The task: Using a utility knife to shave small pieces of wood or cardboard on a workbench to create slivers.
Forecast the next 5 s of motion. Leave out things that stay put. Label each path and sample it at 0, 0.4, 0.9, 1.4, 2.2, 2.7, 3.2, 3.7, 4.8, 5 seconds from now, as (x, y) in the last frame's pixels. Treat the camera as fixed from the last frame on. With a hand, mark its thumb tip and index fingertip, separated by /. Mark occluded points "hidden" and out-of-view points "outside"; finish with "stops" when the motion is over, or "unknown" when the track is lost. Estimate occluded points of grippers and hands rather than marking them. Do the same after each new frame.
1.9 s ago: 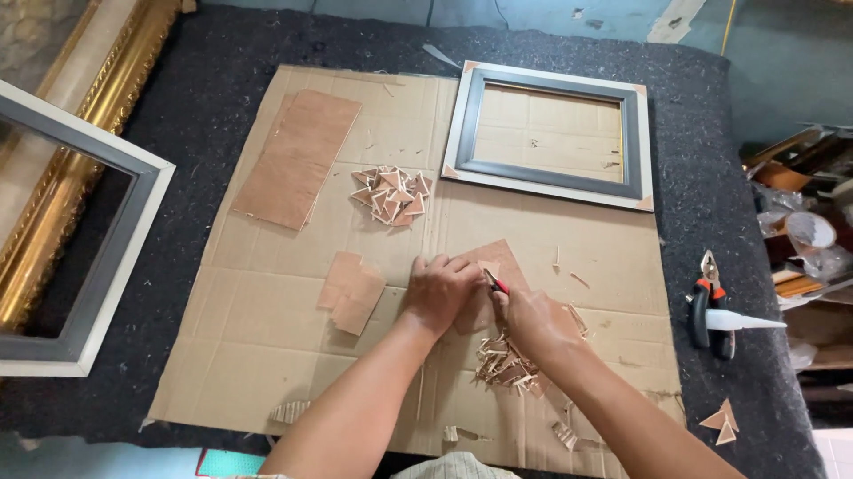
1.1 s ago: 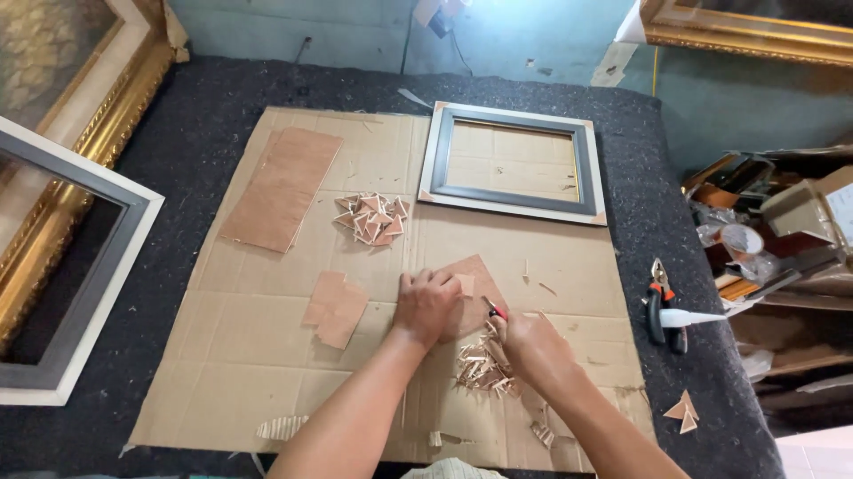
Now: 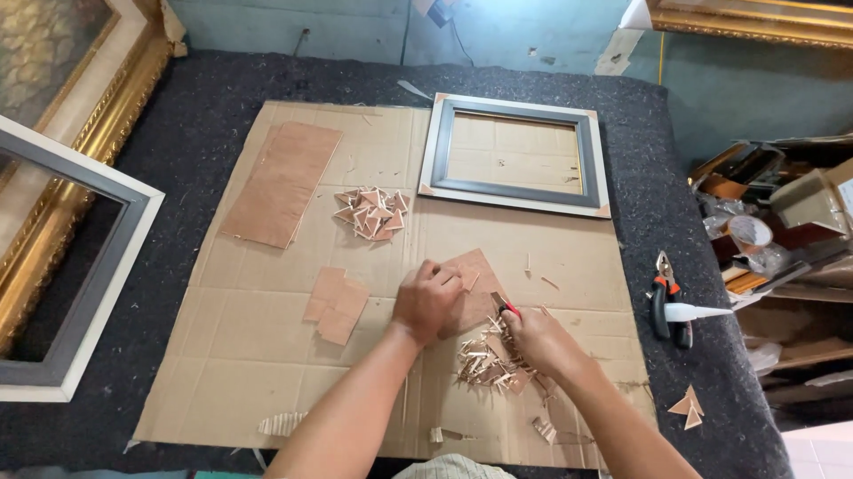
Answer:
red utility knife: (507, 307) (488, 279) (467, 274) (468, 274) (469, 276) (482, 300) (492, 303) (506, 300) (500, 288) (495, 289)
small plywood triangle: (465, 281) (463, 277) hidden hidden hidden (463, 283) (469, 283) (471, 306) (458, 297) (463, 300)
left hand: (460, 285)/(456, 287) (459, 283)/(454, 283) (461, 283)/(453, 283) (459, 282)/(454, 282) (461, 283)/(458, 279) (466, 287)/(459, 282) (455, 291)/(459, 281) (475, 300)/(469, 307) (464, 302)/(458, 305) (462, 299)/(460, 315)
right hand: (500, 313)/(507, 333) (483, 287)/(491, 303) (463, 285)/(474, 285) (464, 281)/(475, 286) (463, 284)/(474, 292) (473, 310)/(490, 332) (493, 319)/(504, 340) (489, 311)/(501, 333) (479, 306)/(479, 309) (478, 304)/(484, 320)

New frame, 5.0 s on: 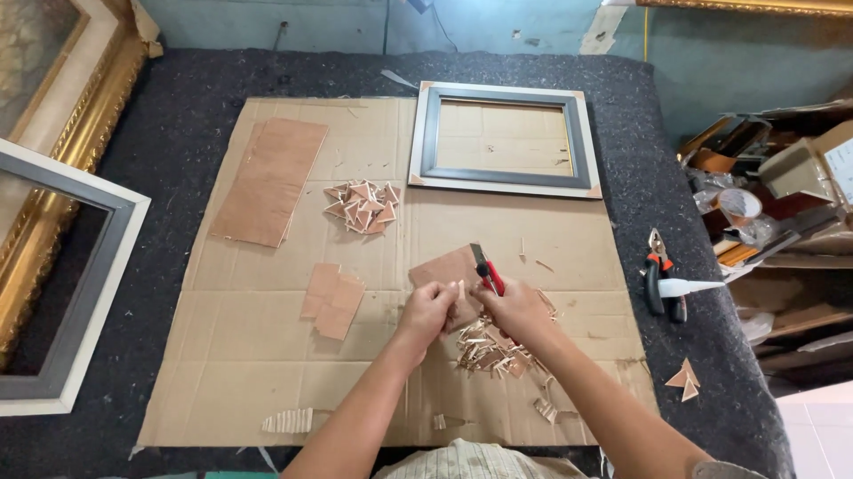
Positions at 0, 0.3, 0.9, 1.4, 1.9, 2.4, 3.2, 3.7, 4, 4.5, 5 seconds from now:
red utility knife: (489, 274) (484, 301) (482, 305) (478, 307) (473, 304) (463, 294) (480, 267) (475, 277) (484, 283) (476, 309) (469, 308)
left hand: (457, 286)/(457, 302) (442, 281)/(452, 301) (440, 286)/(448, 301) (440, 285)/(448, 300) (442, 286)/(450, 302) (440, 287)/(446, 300) (461, 297)/(461, 290) (448, 276)/(454, 295) (439, 280)/(449, 293) stops
right hand: (473, 290)/(480, 305) (473, 304)/(486, 310) (475, 307)/(493, 321) (472, 309)/(491, 323) (468, 308)/(487, 322) (454, 297)/(476, 315) (465, 289)/(472, 293) (452, 294)/(464, 302) (468, 283)/(477, 297) (468, 310)/(485, 325) (465, 309)/(479, 325)

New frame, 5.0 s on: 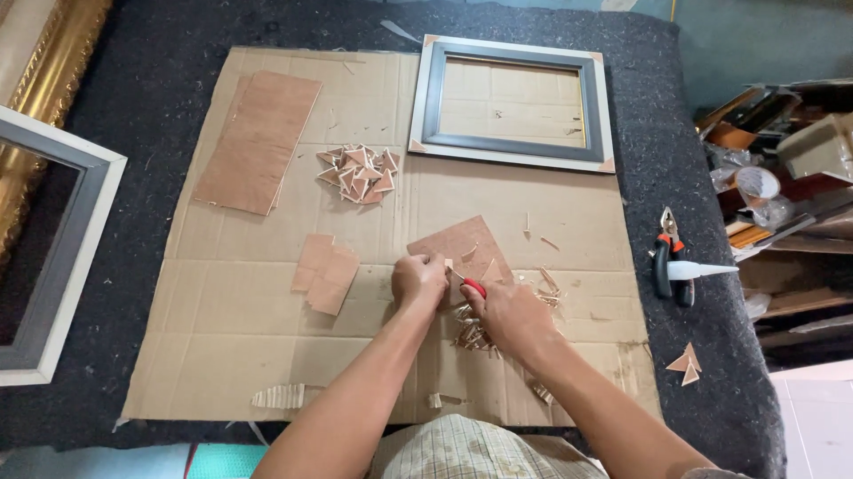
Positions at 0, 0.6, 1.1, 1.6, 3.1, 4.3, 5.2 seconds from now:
red utility knife: (472, 286) (471, 275) (534, 239) (539, 253) (542, 250) (479, 263) (479, 283)
small plywood triangle: (448, 265) (447, 264) (448, 274) (399, 222) hidden hidden hidden
small plywood triangle: (493, 270) (493, 270) (493, 270) (493, 270) (459, 257) (449, 259) (449, 260)
left hand: (438, 261)/(447, 272) (439, 257)/(451, 281) (443, 265)/(446, 277) (384, 221)/(393, 231) (449, 252)/(457, 258) (442, 254)/(454, 262) (442, 259)/(452, 266)
right hand: (468, 288)/(481, 304) (462, 278)/(483, 298) (525, 251)/(542, 256) (528, 261)/(545, 260) (533, 259)/(545, 258) (467, 266)/(473, 273) (473, 286)/(492, 299)

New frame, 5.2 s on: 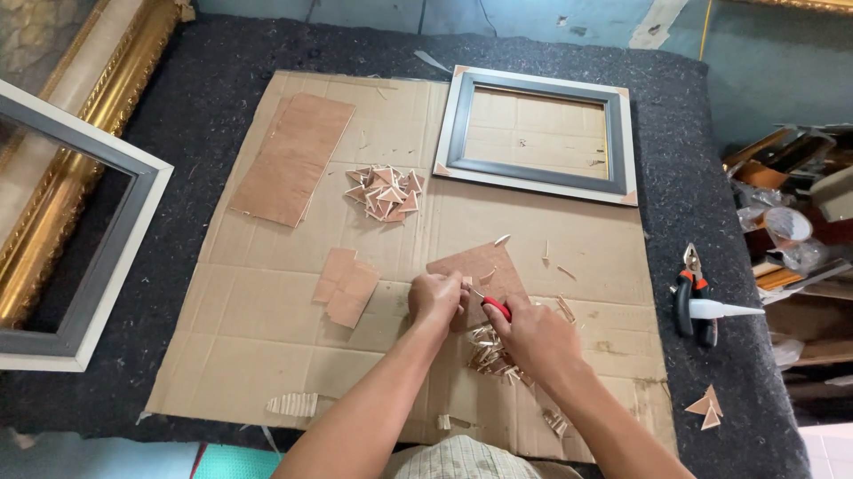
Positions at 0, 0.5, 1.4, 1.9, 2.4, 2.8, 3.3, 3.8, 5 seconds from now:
red utility knife: (494, 306) (493, 305) (490, 302) (481, 289) (511, 306) (499, 280) (494, 309) (500, 308) (492, 290)
right hand: (489, 309)/(506, 323) (487, 310)/(501, 320) (487, 303)/(496, 318) (475, 291)/(493, 314) (498, 303)/(507, 332) (474, 297)/(489, 314) (482, 307)/(488, 314) (492, 311)/(507, 320) (481, 292)/(494, 312)

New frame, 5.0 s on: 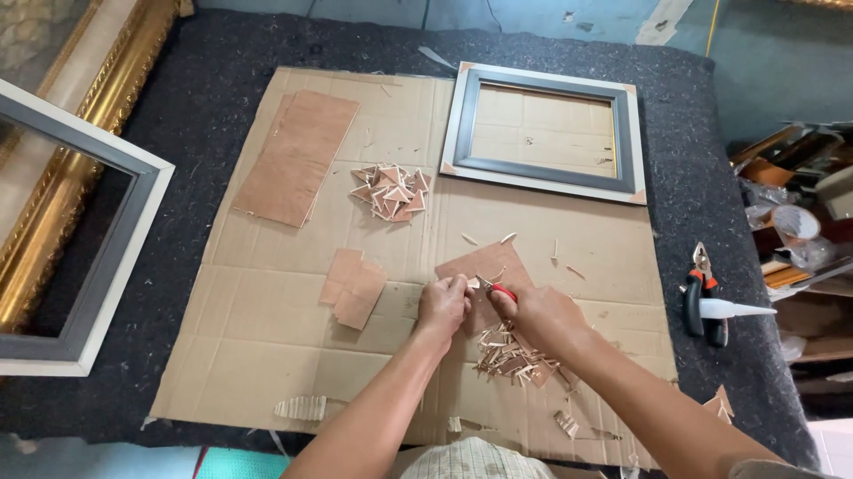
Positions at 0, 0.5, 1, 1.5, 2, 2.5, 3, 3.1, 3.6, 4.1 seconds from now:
red utility knife: (501, 290) (612, 277) (618, 279) stops
small plywood triangle: (472, 283) (458, 278) (393, 199) hidden hidden hidden hidden hidden hidden hidden
small rectangular plywood piece: (359, 298) (359, 298) (359, 298) (359, 298) (359, 298) (359, 298) (359, 298) (359, 298) (370, 292) (422, 278)
left hand: (467, 283)/(474, 293) (460, 287)/(468, 297) (396, 202)/(407, 219) (368, 256)/(368, 240) (361, 255)/(368, 240) (361, 256)/(369, 239) (361, 257)/(368, 241) (361, 257)/(369, 241) (374, 251)/(352, 232) (421, 292)/(417, 280)
right hand: (490, 293)/(503, 312) (598, 284)/(618, 283) (607, 283)/(625, 291) stops

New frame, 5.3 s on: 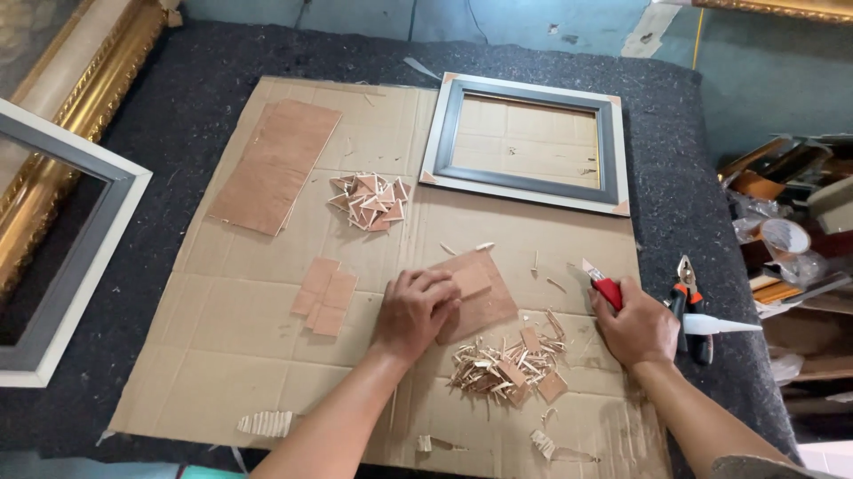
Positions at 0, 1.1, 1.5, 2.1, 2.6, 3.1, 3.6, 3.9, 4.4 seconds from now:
red utility knife: (606, 289) (463, 278) (462, 276) (478, 307) (500, 297) (502, 274) (531, 268) (493, 281) (491, 279)
small rectangular plywood piece: (468, 281) (449, 274) (447, 271) (459, 274) (462, 273) (476, 282) (466, 275) (457, 272) (456, 275)
left hand: (453, 304)/(455, 290) (446, 292)/(438, 294) (447, 291)/(438, 293) (446, 292)/(437, 294) (452, 293)/(446, 272) (473, 290)/(480, 284) (453, 272)/(449, 268) (442, 269)/(443, 264) (446, 291)/(439, 278)
right hand: (593, 301)/(615, 297) (457, 285)/(473, 291) (460, 284)/(475, 296) (468, 310)/(485, 337) (482, 309)/(500, 325) (482, 292)/(494, 292) (504, 280)/(509, 274) (485, 288)/(489, 305) (486, 285)/(487, 299)

